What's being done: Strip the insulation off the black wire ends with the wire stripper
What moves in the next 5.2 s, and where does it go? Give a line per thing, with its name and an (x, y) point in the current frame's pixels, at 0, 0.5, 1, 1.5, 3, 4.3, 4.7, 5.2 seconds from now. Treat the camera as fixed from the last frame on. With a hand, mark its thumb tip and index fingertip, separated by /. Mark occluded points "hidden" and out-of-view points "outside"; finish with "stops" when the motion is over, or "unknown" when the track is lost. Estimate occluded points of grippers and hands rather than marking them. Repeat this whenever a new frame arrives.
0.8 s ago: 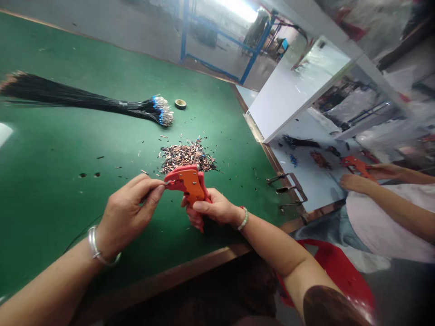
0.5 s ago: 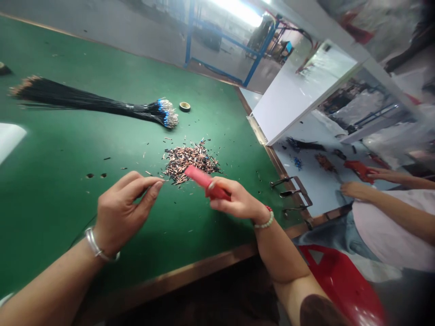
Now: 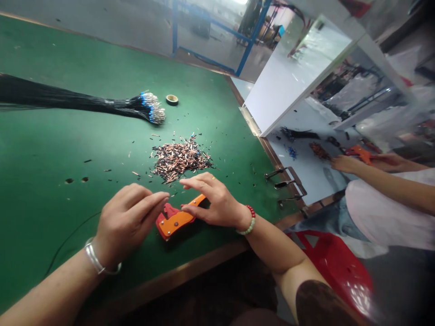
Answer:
single black wire: (76, 229) (91, 234) (86, 229) (89, 231) (107, 245) (109, 234) (103, 234) (99, 234)
left hand: (162, 204)/(167, 196) (172, 210)/(177, 205) (156, 197)/(157, 195) (160, 198)/(161, 196) (173, 208)/(175, 206) (174, 210)/(178, 208) stops
right hand: (185, 209)/(179, 183) (182, 201)/(184, 201) (210, 168)/(205, 166) (199, 181)/(199, 182) (184, 201)/(186, 200) (201, 176)/(197, 175) (195, 145)/(192, 146) (206, 145)/(208, 147)

